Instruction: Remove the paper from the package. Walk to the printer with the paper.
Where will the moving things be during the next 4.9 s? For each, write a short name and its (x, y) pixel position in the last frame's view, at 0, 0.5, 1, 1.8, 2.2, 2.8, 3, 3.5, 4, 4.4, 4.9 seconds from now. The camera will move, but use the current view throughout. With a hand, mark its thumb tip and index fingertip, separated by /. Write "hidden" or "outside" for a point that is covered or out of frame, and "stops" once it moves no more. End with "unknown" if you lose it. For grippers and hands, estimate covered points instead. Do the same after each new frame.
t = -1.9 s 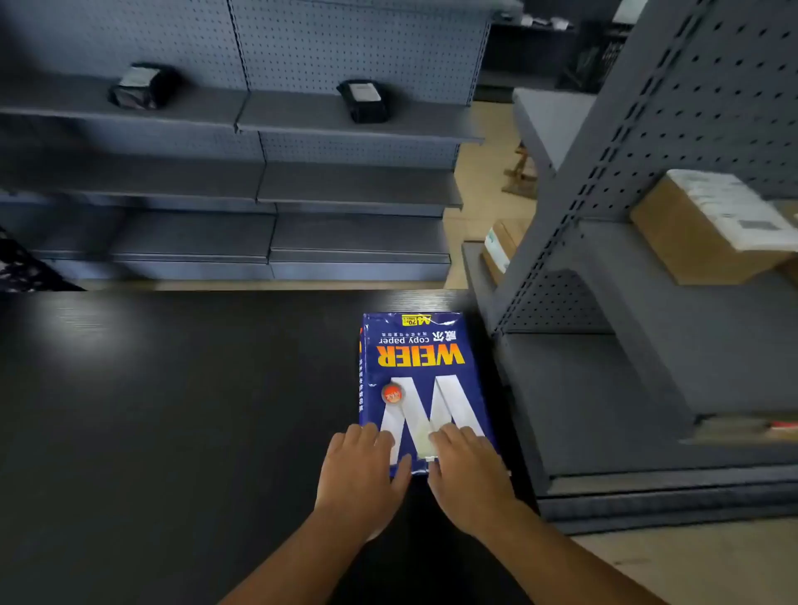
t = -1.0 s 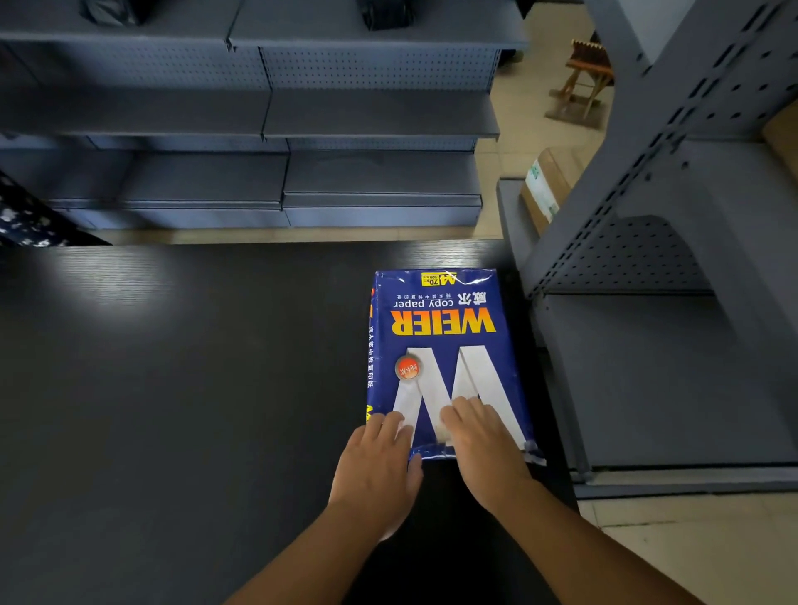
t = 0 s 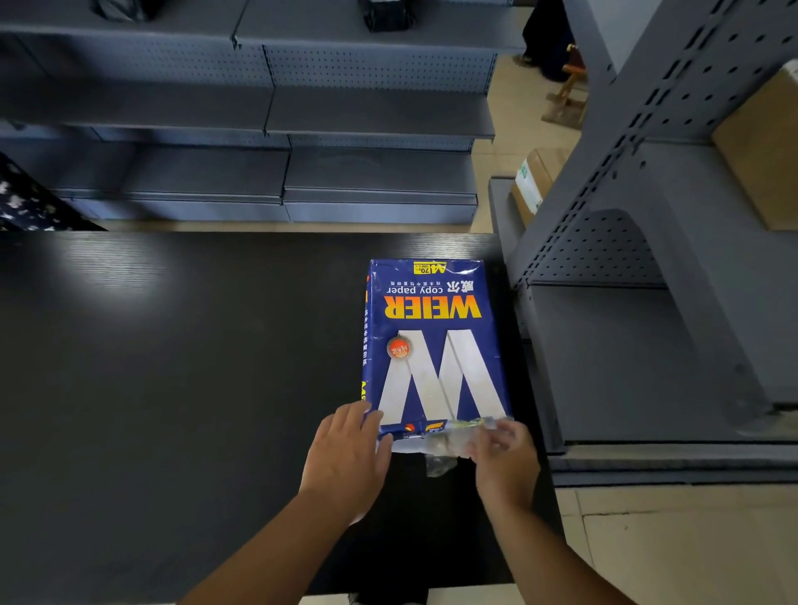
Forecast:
stack of white paper: hidden hidden hidden (439, 449) (438, 464) (435, 483) (435, 489) (444, 540) outside outside outside
left hand: (394, 433)/(385, 405) (385, 432)/(376, 407) (386, 434)/(378, 410) (377, 432)/(366, 413) (384, 442)/(359, 418) (372, 441)/(354, 417) (367, 450)/(353, 424) (367, 540)/(374, 508) outside outside unknown
right hand: (479, 427)/(495, 419) (474, 419)/(495, 415) (476, 415)/(493, 414) (482, 454)/(487, 431) (481, 435)/(492, 419) (491, 449)/(501, 417) (494, 462)/(503, 425) (514, 554)/(517, 501) outside outside outside

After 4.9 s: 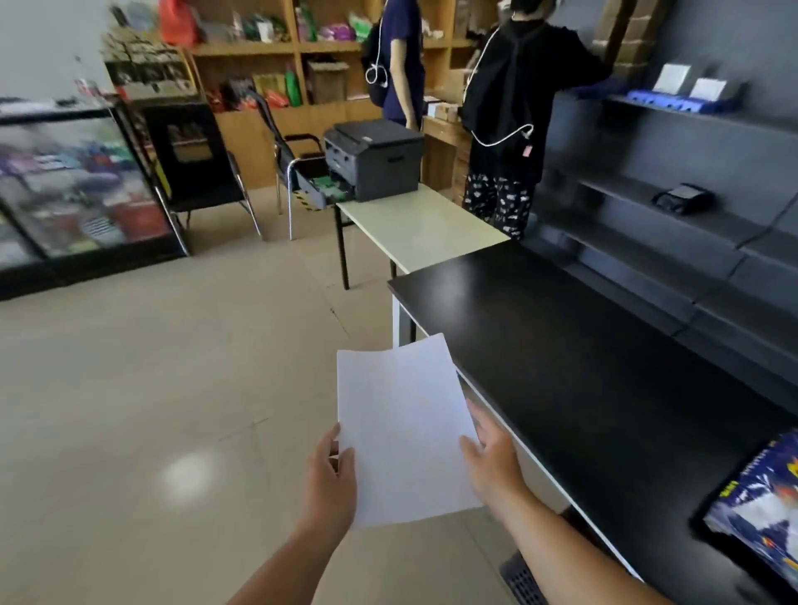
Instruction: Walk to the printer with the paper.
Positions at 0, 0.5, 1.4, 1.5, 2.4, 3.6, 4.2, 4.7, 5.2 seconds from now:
stack of white paper: (404, 432) (340, 411) (290, 313) (292, 299) (260, 225) (242, 168) (272, 163) (294, 169) (302, 170)
left hand: (347, 451)/(345, 423) (283, 432)/(278, 406) (244, 328)/(239, 315) (248, 311)/(242, 299) (226, 233)/(223, 226) (217, 171)/(215, 167) (252, 159)/(257, 155) (278, 162)/(284, 159) (292, 165)/(298, 165)
right hand: (469, 447)/(456, 402) (404, 418)/(392, 378) (339, 315)/(336, 293) (339, 300)/(336, 281) (294, 227)/(291, 215) (268, 171)/(269, 164) (287, 171)/(294, 165) (304, 180)/(312, 176) (302, 179)/(311, 174)

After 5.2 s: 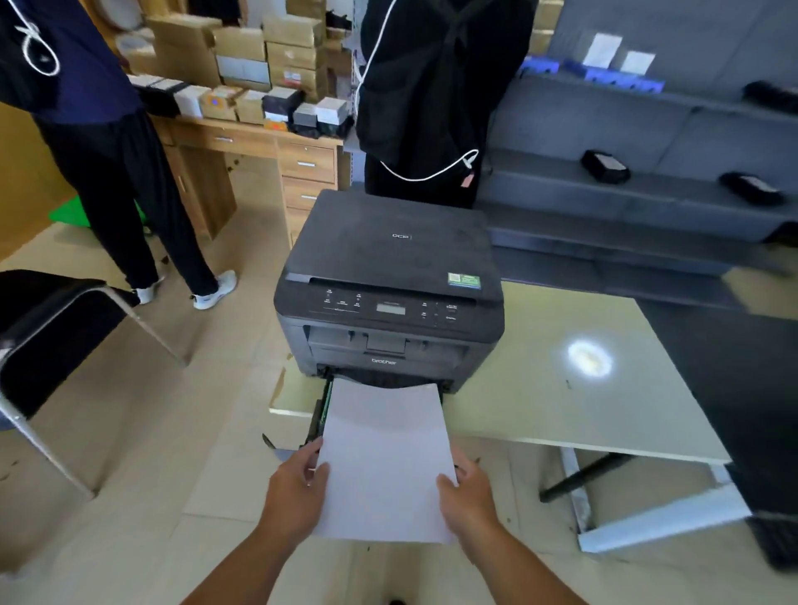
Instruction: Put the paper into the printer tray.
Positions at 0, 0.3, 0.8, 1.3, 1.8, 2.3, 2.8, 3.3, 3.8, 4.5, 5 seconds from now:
stack of white paper: (385, 460) (387, 451) (387, 443) (378, 426) (383, 415) (379, 402) (376, 397) (380, 399) stops
left hand: (322, 467)/(321, 443) (328, 455)/(335, 436) (332, 446)/(333, 426) (326, 423)/(330, 407) (325, 422)/(329, 413) (323, 417)/(325, 409) (322, 409)/(328, 406) (327, 405)/(331, 404) (328, 401)/(326, 393) (337, 416)/(343, 403) (341, 489)/(353, 482)
right hand: (448, 487)/(435, 453) (451, 482)/(434, 448) (444, 467)/(437, 440) (431, 439)/(428, 424) (432, 423)/(432, 408) (425, 400)/(441, 389) (419, 388)/(429, 385) (439, 421)/(437, 424) (438, 423)/(435, 422) (419, 413)/(421, 419) (393, 487)/(398, 499)

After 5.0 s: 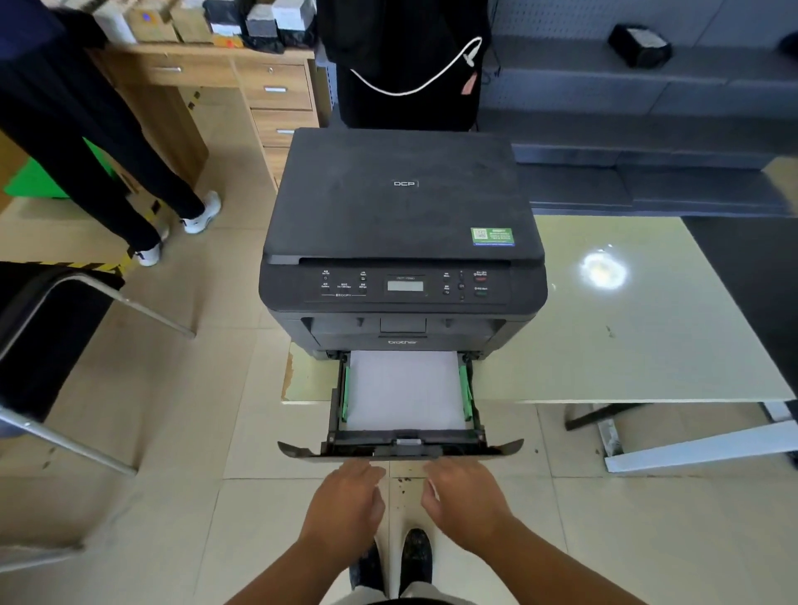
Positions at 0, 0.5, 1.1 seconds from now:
stack of white paper: (404, 389) (404, 366) hidden
printer paper tray: (403, 430) (402, 389) (401, 351)
left hand: (373, 497)/(385, 485) (367, 444)/(373, 425) (388, 392)/(368, 347)
right hand: (431, 488)/(438, 498) (436, 429)/(429, 418) (435, 384)/(434, 351)

